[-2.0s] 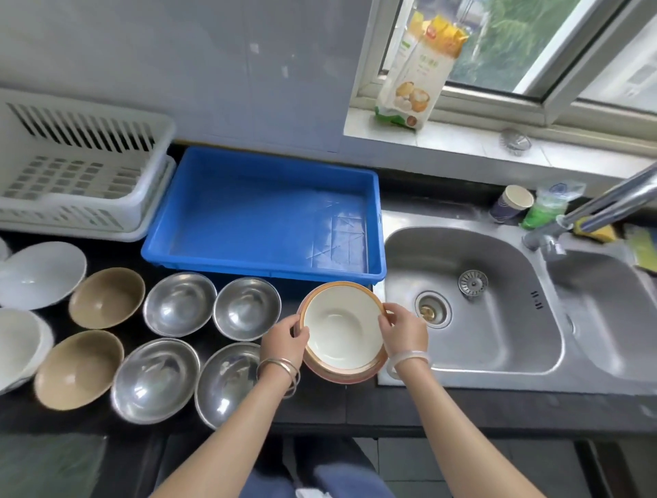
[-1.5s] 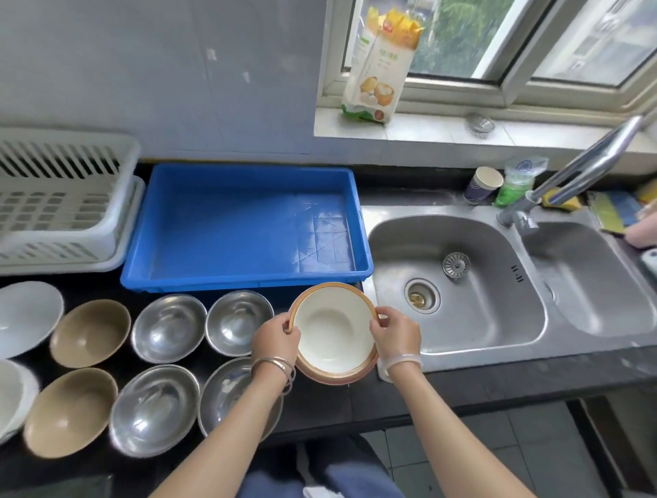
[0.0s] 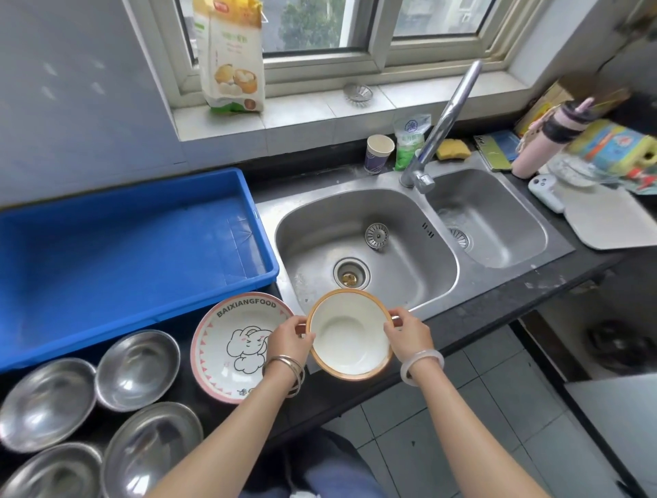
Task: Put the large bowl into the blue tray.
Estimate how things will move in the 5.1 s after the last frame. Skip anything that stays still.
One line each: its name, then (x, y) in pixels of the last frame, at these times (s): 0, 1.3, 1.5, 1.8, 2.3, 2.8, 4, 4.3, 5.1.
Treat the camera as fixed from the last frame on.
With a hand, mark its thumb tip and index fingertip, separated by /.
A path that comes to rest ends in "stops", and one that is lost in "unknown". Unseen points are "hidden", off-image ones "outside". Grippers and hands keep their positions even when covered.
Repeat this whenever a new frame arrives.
large pink-rimmed cartoon bowl: (242, 347) (243, 346) (219, 327) (158, 286) (102, 274) (90, 278) (52, 248) (70, 277) (70, 277)
left hand: (313, 330)/(311, 319) (186, 380)/(188, 353) (160, 361)/(156, 340) (97, 313)/(93, 300) (41, 285)/(43, 279) (53, 310)/(56, 299) (38, 282)/(48, 278) (101, 292)/(86, 290) (311, 332)/(312, 319)
right hand: (387, 323)/(384, 317) (277, 308)/(272, 306) (257, 289)/(252, 285) (201, 251)/(198, 247) (148, 251)/(148, 245) (135, 272)/(129, 263) (102, 246)/(109, 244) (171, 252)/(165, 251) (380, 320)/(376, 309)

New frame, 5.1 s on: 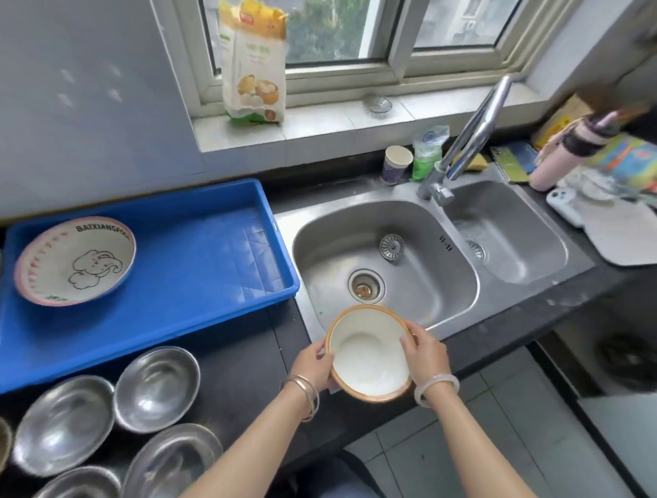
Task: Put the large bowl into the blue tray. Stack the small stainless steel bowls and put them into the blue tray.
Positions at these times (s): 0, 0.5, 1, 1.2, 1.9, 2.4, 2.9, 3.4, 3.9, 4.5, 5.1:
large orange-rimmed bowl: (370, 352) (264, 297) (94, 251) (74, 246) (70, 252) stops
small stainless steel bowl: (156, 388) (156, 388) (156, 388) (156, 388) (156, 388) (156, 388) (153, 391) (166, 378) (192, 396) (196, 401) (174, 340)
small stainless steel bowl: (170, 464) (170, 464) (170, 464) (170, 464) (170, 464) (170, 464) (170, 464) (191, 467) (203, 426) (211, 431) (203, 372)
left hand: (333, 351)/(334, 336) (213, 299)/(218, 304) (37, 278)/(52, 278) (14, 270)/(34, 268) (19, 275)/(24, 266) (36, 343)/(40, 337) (135, 455)/(132, 433) (137, 449)/(150, 434) (151, 414)/(153, 402) (161, 417)/(161, 402) (135, 349)/(136, 341)
right hand: (404, 339)/(399, 327) (303, 278)/(299, 274) (136, 230)/(134, 228) (118, 228)/(108, 231) (109, 233)/(121, 217) (128, 259)/(123, 259) (191, 371)/(198, 357) (218, 358)/(212, 368) (234, 364)/(233, 371) (229, 373)/(234, 368) (214, 312)/(213, 315)

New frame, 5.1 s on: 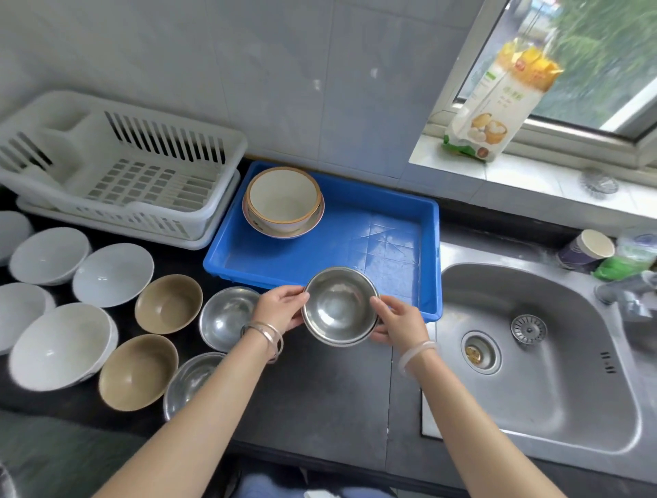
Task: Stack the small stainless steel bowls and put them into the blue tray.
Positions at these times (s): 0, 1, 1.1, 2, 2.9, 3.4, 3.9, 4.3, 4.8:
small stainless steel bowl: (340, 305) (354, 240) (356, 234) (354, 207) (350, 219) stops
small stainless steel bowl: (339, 342) (351, 275) (352, 268) (352, 236) (359, 233) stops
small stainless steel bowl: (228, 317) (228, 317) (228, 317) (228, 317) (228, 317) (239, 319) (249, 360) (252, 369) (260, 346)
small stainless steel bowl: (190, 382) (190, 382) (190, 382) (190, 382) (190, 382) (217, 390) (258, 396) (265, 399) (270, 378)
left hand: (307, 294)/(307, 288) (328, 238)/(331, 241) (330, 235)/(332, 237) (334, 218)/(337, 221) (203, 384)/(200, 364) (182, 415)/(175, 399) (204, 376)/(219, 370) (225, 383)/(226, 370) (226, 352)/(228, 341)
right hand: (370, 299)/(367, 301) (377, 250)/(373, 251) (378, 245)/(375, 248) (374, 220)/(371, 221) (264, 323)/(274, 308) (272, 322)/(263, 318) (283, 348)/(280, 347) (284, 354)/(284, 346) (289, 338)/(283, 328)

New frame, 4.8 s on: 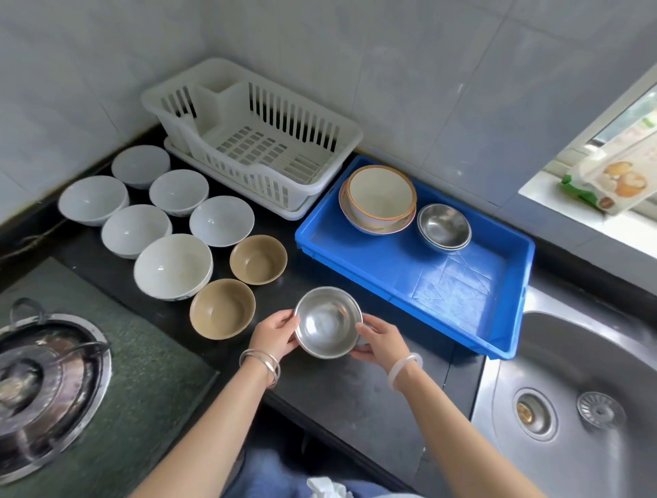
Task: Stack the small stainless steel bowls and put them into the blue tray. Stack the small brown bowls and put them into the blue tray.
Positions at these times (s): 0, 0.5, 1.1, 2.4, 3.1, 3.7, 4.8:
small stainless steel bowl: (328, 322) (414, 250) (450, 215) (449, 221) stops
small stainless steel bowl: (327, 355) (408, 280) (443, 236) stops
small brown bowl: (259, 260) (259, 260) (259, 260) (259, 260) (259, 260) (269, 257) (259, 294)
small brown bowl: (223, 308) (223, 308) (223, 308) (223, 308) (223, 308) (240, 308) (265, 325)
left hand: (298, 317)/(301, 308) (384, 241)/(385, 238) (428, 212)/(427, 206) (411, 242)/(407, 231) (229, 333)/(203, 319) (220, 329)/(210, 308) (238, 299)/(241, 291)
right hand: (356, 325)/(351, 314) (441, 260)/(435, 254) (473, 228)/(464, 227) (457, 250)/(450, 250) (285, 277)/(291, 269) (293, 268)/(293, 258) (287, 292)/(288, 284)

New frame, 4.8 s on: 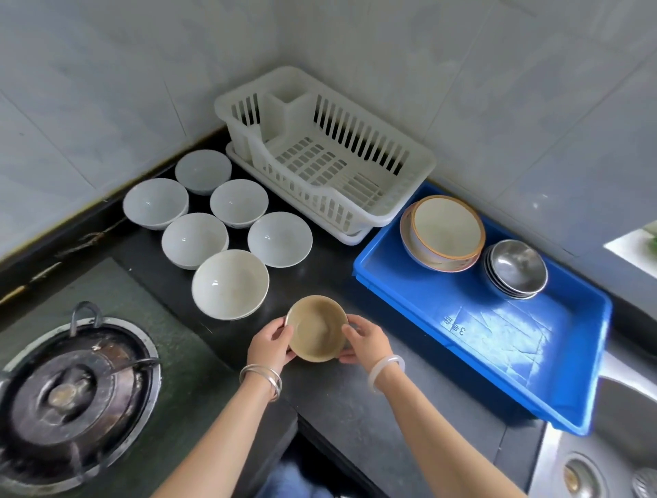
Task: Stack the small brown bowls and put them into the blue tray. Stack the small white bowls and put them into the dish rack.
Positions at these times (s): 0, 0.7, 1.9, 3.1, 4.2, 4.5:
small brown bowl: (316, 328) (526, 318) (553, 311) (564, 303) stops
small brown bowl: (315, 357) (523, 347) (561, 327) (588, 326) hidden hidden
small white bowl: (279, 239) (279, 239) (279, 239) (279, 239) (281, 231) (240, 268)
white bowl with patterned outside: (230, 284) (230, 284) (230, 284) (230, 284) (237, 285) (231, 303)
left hand: (291, 327)/(294, 318) (506, 304)/(505, 300) (541, 312)/(540, 309) (437, 303)/(435, 287) (216, 311)/(194, 288) (208, 306)/(201, 287)
right hand: (342, 325)/(341, 315) (557, 333)/(547, 326) (562, 334)/(558, 326) (479, 312)/(466, 308) (306, 249)/(300, 241) (273, 267)/(269, 267)

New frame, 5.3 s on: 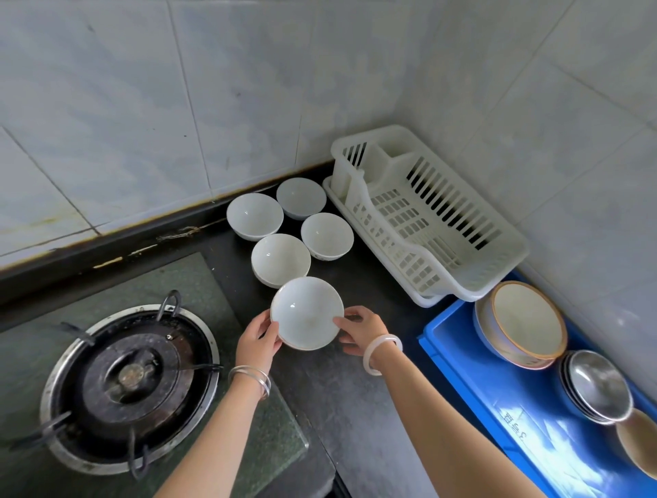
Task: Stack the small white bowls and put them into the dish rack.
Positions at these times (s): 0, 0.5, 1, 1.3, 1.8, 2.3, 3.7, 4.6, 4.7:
small white bowl: (307, 312) (318, 305) (417, 205) (427, 182) (411, 185) (411, 187) (410, 181) stops
white bowl with patterned outside: (305, 347) (316, 341) (406, 236) (417, 209) (403, 207) (403, 208) (402, 201) stops
small white bowl: (326, 236) (326, 236) (326, 236) (326, 236) (326, 236) (326, 236) (328, 237) (283, 254) (282, 255)
small white bowl: (280, 259) (280, 259) (280, 259) (280, 259) (280, 259) (280, 259) (280, 264) (277, 286) (279, 289)
left hand: (277, 325)/(276, 308) (284, 314)/(284, 295) (381, 207)/(380, 203) (396, 182)/(401, 180) (385, 185)/(387, 186) (385, 183)/(390, 178) (262, 273)/(249, 252) (251, 258)/(255, 256) (256, 261)/(254, 256)
right hand: (334, 317)/(340, 314) (343, 311)/(343, 297) (440, 220)/(439, 212) (444, 199)/(442, 197) (428, 197)/(427, 198) (431, 198)/(428, 201) (341, 252)/(341, 250) (312, 251)/(306, 253) (312, 253)/(305, 257)

